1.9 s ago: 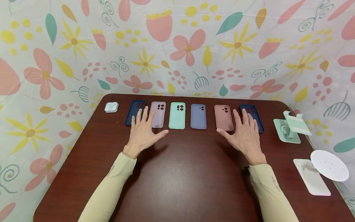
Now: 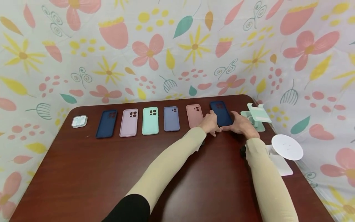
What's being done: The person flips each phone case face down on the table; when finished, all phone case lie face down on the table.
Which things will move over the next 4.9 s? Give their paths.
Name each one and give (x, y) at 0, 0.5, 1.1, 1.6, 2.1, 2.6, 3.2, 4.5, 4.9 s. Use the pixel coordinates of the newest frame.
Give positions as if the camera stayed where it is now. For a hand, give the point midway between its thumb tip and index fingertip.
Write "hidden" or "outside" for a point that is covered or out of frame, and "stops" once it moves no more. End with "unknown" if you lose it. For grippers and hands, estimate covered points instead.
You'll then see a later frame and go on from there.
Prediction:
left hand: (222, 119) (223, 120) (225, 115) (227, 114) (227, 114) (223, 112) (222, 109) (219, 119) (217, 119)
right hand: (233, 119) (232, 119) (231, 119) (232, 117) (232, 117) (227, 119) stops

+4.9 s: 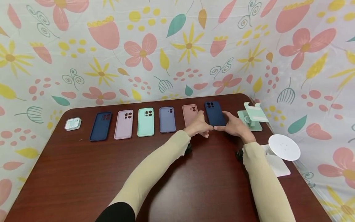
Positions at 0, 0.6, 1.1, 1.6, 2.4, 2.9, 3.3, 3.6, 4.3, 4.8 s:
left hand: (214, 119) (192, 122) (192, 124) (194, 120) (199, 119) (198, 122) (192, 111) (190, 110) (191, 117) (192, 120)
right hand: (224, 119) (204, 122) (202, 123) (201, 122) (201, 119) (198, 121) (196, 121) (195, 121) (198, 122) (200, 122)

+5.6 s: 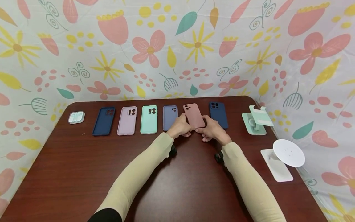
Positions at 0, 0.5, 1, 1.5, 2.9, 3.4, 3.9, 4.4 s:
left hand: (197, 121) (196, 120) (194, 119) (179, 118) (172, 126) (178, 127) (181, 123) (182, 120)
right hand: (204, 124) (205, 124) (206, 122) (193, 121) (181, 123) (182, 123) stops

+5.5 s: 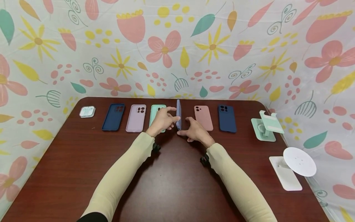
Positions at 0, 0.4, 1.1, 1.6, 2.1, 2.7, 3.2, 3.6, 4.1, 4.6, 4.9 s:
left hand: (184, 113) (183, 115) (183, 122) (184, 124) (183, 124) (170, 122) (156, 123) (157, 125) (159, 125) (162, 125) (163, 124)
right hand: (187, 126) (188, 126) (191, 125) (192, 125) (192, 125) (183, 124) (169, 126) stops

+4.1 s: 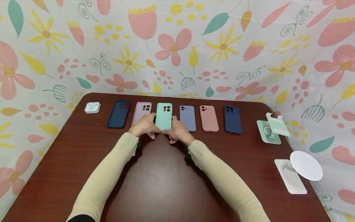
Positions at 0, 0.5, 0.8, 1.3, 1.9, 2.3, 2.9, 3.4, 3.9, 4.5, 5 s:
left hand: (165, 124) (168, 124) (169, 123) (171, 121) (170, 118) (167, 113) (164, 113) (164, 115) (165, 122) stops

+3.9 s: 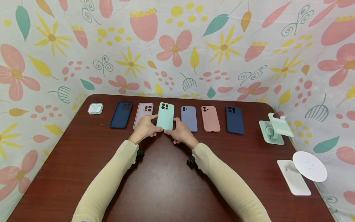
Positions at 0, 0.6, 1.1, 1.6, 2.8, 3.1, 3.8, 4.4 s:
left hand: (166, 122) (169, 124) (167, 124) (163, 123) (141, 122) (142, 123) (144, 122) (147, 121)
right hand: (175, 125) (176, 126) (176, 126) (177, 124) (150, 126) (150, 127) (151, 124) (150, 122)

